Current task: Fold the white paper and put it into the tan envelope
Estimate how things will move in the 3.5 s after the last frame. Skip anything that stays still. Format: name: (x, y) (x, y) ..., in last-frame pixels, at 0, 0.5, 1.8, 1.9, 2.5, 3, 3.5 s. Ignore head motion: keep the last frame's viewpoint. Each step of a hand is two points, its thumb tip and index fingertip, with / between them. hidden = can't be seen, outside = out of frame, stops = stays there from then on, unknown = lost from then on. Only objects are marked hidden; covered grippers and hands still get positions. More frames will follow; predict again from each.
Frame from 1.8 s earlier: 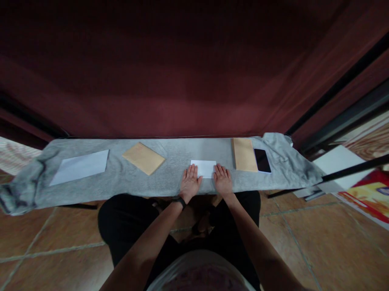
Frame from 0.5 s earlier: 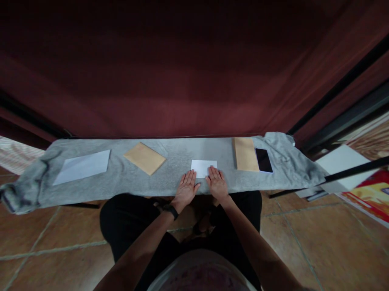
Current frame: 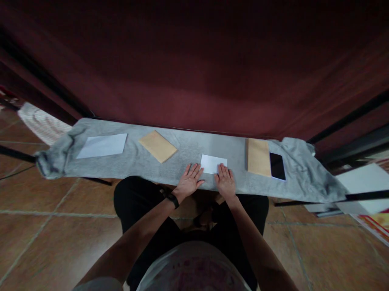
tan envelope: (159, 146) (159, 146) (181, 155) (182, 156) (182, 157) (181, 158) (189, 163)
left hand: (204, 181)/(205, 170) (196, 175)/(195, 165) (199, 169)/(198, 166) (200, 169)/(200, 164) (189, 179)/(193, 158) (189, 178)/(191, 156) (194, 182)/(201, 157)

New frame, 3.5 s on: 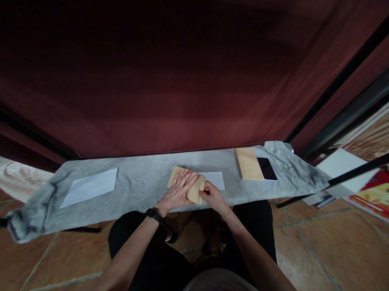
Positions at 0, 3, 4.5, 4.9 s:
tan envelope: (187, 184) (215, 212) (198, 200) (184, 190)
left hand: (194, 203)/(196, 176) (212, 225)/(230, 213) (195, 211)/(207, 196) (186, 202)/(187, 179)
right hand: (201, 193)/(202, 191) (217, 217)/(210, 209) (217, 208)/(212, 203) (221, 183)/(223, 181)

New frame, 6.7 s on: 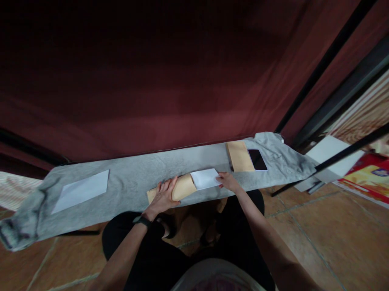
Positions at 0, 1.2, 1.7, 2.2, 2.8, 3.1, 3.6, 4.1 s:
tan envelope: (172, 191) (182, 189) (184, 185) (187, 173) (189, 170) stops
left hand: (178, 202)/(176, 178) (190, 200)/(188, 176) (190, 196)/(190, 175) (195, 187)/(192, 186) (183, 183)/(182, 174) (190, 179)/(190, 169) (196, 173)/(197, 165) (194, 187)/(195, 178)
right hand: (216, 179)/(217, 183) (202, 187)/(201, 188) (203, 184)/(203, 187) (203, 182)/(201, 183) (203, 185)/(200, 176) (199, 190)/(195, 180) stops

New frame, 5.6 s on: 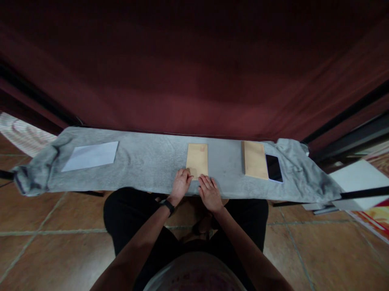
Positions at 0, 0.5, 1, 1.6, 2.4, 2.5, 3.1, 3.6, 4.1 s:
left hand: (191, 176)/(191, 178) (196, 188)/(202, 178) (201, 198)/(201, 182) (202, 200)/(201, 182) (201, 198)/(201, 181) (200, 196)/(200, 180) (193, 185)/(197, 176) (207, 160)/(208, 156) unknown
right hand: (199, 189)/(198, 179) (200, 189)/(198, 180) (200, 185)/(197, 176) (193, 170)/(190, 162) (193, 162)/(194, 154) (194, 165)/(194, 157) (198, 185)/(195, 175) (197, 190)/(195, 179) (197, 187)/(197, 175)

